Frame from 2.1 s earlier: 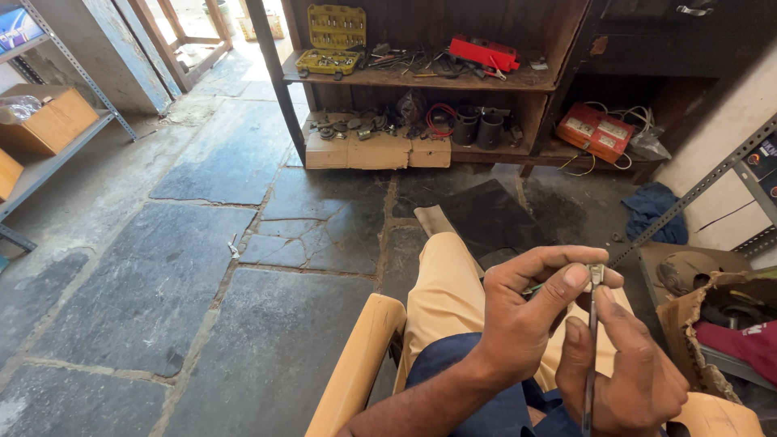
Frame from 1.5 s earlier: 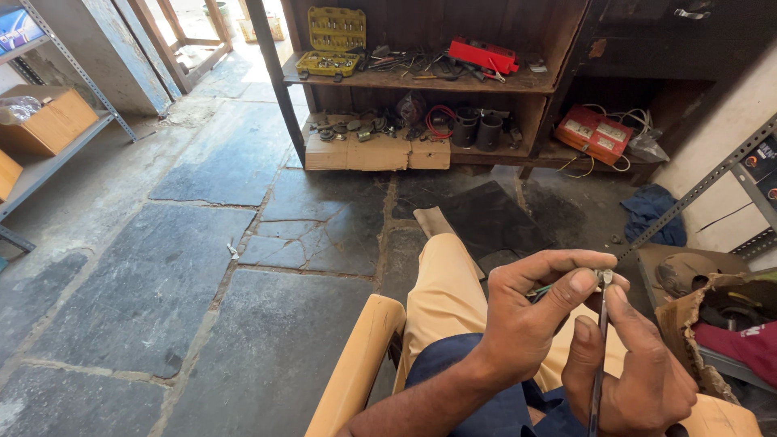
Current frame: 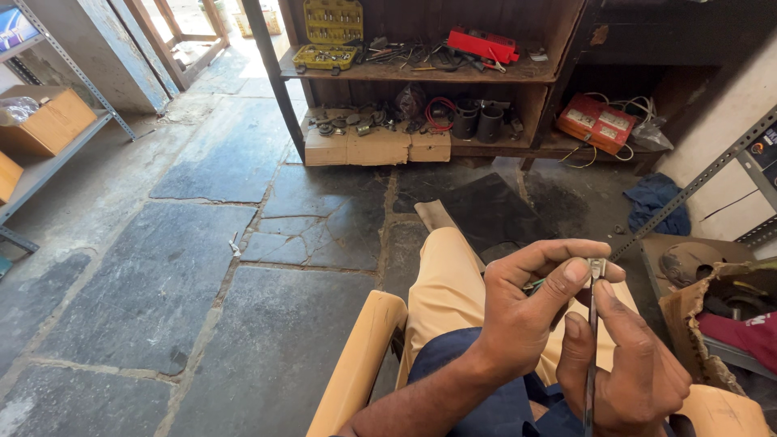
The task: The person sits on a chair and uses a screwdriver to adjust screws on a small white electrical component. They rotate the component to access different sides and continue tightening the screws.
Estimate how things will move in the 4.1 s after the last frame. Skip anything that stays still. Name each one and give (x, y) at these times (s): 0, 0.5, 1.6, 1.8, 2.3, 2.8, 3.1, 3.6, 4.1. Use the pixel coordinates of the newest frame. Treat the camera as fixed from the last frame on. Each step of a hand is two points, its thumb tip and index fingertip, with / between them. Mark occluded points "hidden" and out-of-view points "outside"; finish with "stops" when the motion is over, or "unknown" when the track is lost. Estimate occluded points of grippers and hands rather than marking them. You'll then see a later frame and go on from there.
green-handled screwdriver: (591, 376) (591, 376) (597, 377) (594, 378) (589, 377) (608, 387) (618, 406) (591, 391) (582, 390)
small connector with green wires: (596, 268) (596, 269) (597, 268) (594, 268) (545, 244) (550, 297) hidden hidden hidden
left hand: (579, 265)/(601, 256) (580, 267)/(599, 257) (577, 264)/(598, 257) (574, 262)/(595, 255) (526, 234)/(556, 228) (537, 242)/(590, 248) (551, 260)/(594, 274) (558, 259)/(586, 267) (558, 256)/(589, 273)
right hand: (576, 306)/(613, 293) (576, 311)/(612, 293) (582, 304)/(617, 289) (578, 307)/(615, 284) (570, 311)/(604, 292) (593, 297)/(624, 283) (581, 297)/(611, 272) (556, 290)/(608, 265) (545, 291)/(596, 275)

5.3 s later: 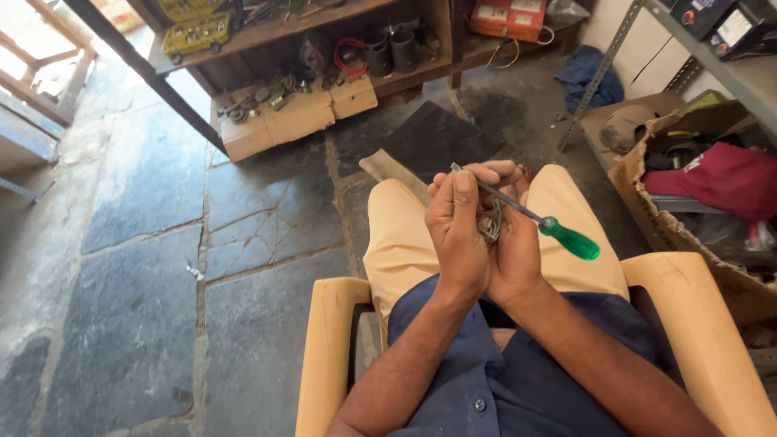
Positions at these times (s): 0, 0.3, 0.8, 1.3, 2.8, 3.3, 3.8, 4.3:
green-handled screwdriver: (532, 216) (509, 216) (396, 233) (379, 225) hidden hidden (423, 156) (498, 113)
small connector with green wires: (488, 225) (492, 219) (497, 211) hidden hidden hidden hidden hidden
left hand: (461, 176)/(492, 179) (435, 179)/(466, 183) (312, 218)/(349, 210) (300, 203)/(332, 199) unknown
right hand: (505, 181)/(464, 173) (483, 210)/(455, 204) (507, 173)/(494, 203) (769, 108)/outside (766, 96)/outside outside unknown

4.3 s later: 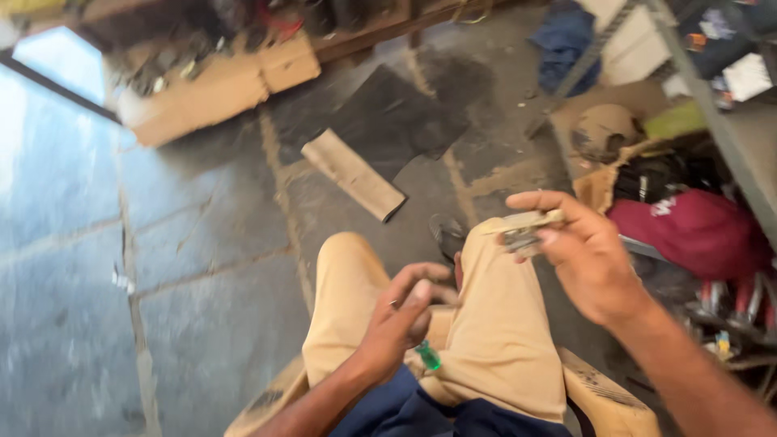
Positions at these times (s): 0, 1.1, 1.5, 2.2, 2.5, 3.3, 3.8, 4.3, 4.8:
green-handled screwdriver: (415, 337) (404, 294) (438, 267) (455, 262) (470, 259) (491, 287) (445, 264) (413, 285) (417, 294)
off-white electrical component with metal prongs: (527, 229) (307, 205) (317, 196) (370, 232) (403, 274) (421, 316) (423, 267) (340, 241) (347, 253)
left hand: (422, 286)/(441, 274) (308, 216)/(291, 188) (311, 199)/(318, 181) (380, 249)/(362, 206) (402, 287)/(403, 258) (416, 305)/(419, 298) (421, 266)/(441, 260) (315, 224)/(345, 225) (341, 234)/(352, 221)
right hand: (548, 232)/(522, 204) (409, 318)/(402, 310) (433, 282)/(423, 278) (447, 285)/(438, 277) (461, 298)/(454, 274) (475, 306)/(471, 292) (450, 300)/(451, 270) (430, 312)/(422, 281) (436, 322)/(422, 294)

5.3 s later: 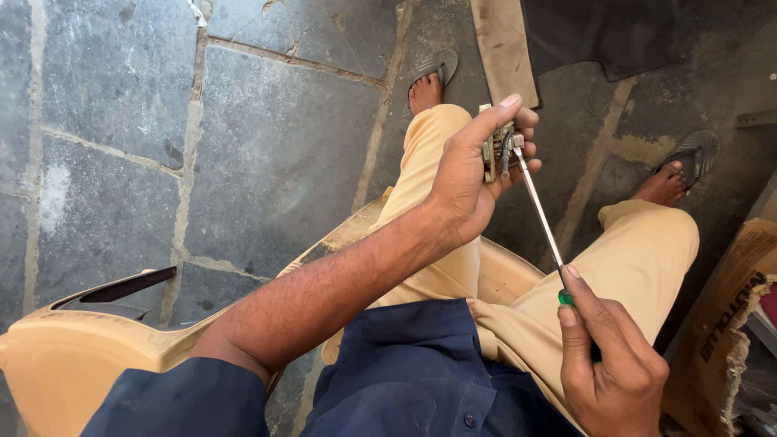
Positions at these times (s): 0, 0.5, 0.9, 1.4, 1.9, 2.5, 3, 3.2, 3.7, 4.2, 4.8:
green-handled screwdriver: (557, 257) (563, 254) (563, 253) (564, 261) (571, 253) (572, 254) (568, 255) (566, 254) (569, 260) (575, 251) (579, 246)
off-white electrical component with metal prongs: (500, 148) (505, 148) (511, 146) (513, 147) (511, 149) (511, 148) (508, 140) (504, 138) (511, 140) (517, 140) (517, 133)
left hand: (510, 103)/(530, 122) (507, 98)/(529, 123) (522, 106)/(530, 126) (523, 109)/(533, 127) (508, 100)/(534, 126) (512, 101)/(537, 128) (535, 98)/(532, 134) (537, 98)/(525, 141) (543, 103)/(527, 150) (552, 96)/(541, 147) (517, 68)/(540, 122)
right hand: (562, 308)/(571, 268) (566, 306)/(574, 266) (566, 305)/(573, 265) (580, 309)/(577, 269) (574, 304)/(584, 263) (576, 305)/(586, 264) (572, 308)/(581, 271) (572, 307)/(582, 274) (578, 310)/(588, 274) (588, 305)/(597, 269) (584, 296)/(599, 262)

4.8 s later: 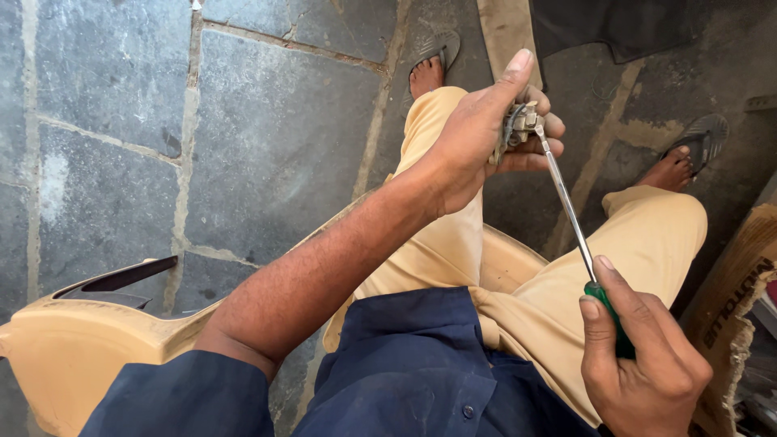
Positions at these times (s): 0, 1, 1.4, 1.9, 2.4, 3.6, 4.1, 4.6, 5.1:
green-handled screwdriver: (582, 243) (581, 257) (607, 252) (641, 249) (672, 251) (666, 333) (686, 327) (658, 309) (697, 307)
off-white electrical component with metal prongs: (518, 125) (531, 128) (525, 118) (534, 116) (548, 115) (590, 278) stops
left hand: (518, 56)/(542, 113) (554, 56)/(532, 130) (543, 50)/(543, 81) (550, 90)/(566, 74) (551, 83)/(594, 95) (611, 250)/(606, 278) (614, 254)/(601, 281) (615, 253)/(602, 282) (619, 251)/(601, 279)
right hand: (586, 294)/(603, 259) (606, 309)/(603, 277) (621, 301)/(620, 272) (645, 299)/(646, 271) (642, 305)/(658, 285) (623, 298)/(641, 297) (615, 300)/(630, 296) (618, 297)/(641, 298) (628, 297)/(639, 285)

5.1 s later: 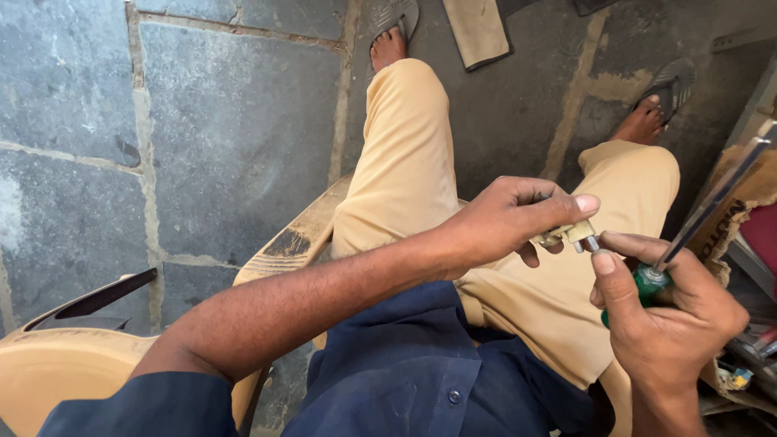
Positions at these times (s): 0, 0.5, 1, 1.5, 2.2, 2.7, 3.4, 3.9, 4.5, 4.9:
green-handled screwdriver: (674, 249) (689, 272) (706, 295) (712, 281) (695, 256) (694, 262) (685, 251) (675, 250) (667, 246) (664, 239)
off-white electrical component with metal prongs: (569, 232) (573, 237) (571, 234) (571, 234) (580, 234) (580, 225) (589, 228) (588, 239) (587, 249) (588, 238)
left hand: (590, 201)/(577, 235) (606, 213)/(588, 230) (611, 238)/(614, 229) (602, 237)/(612, 228) (604, 274)/(616, 218) (594, 257)/(594, 199) (587, 260)/(600, 204) (581, 268)/(617, 209) (583, 255)/(640, 193) (582, 262)/(608, 205)
right hand: (605, 248)/(615, 235) (605, 251)/(618, 245) (618, 254)/(630, 257) (616, 258)/(631, 249) (607, 253)/(618, 241) (619, 259)/(621, 244) (612, 259)/(612, 249) (600, 266)/(601, 258) (592, 263)/(597, 258) (600, 255)/(601, 250)

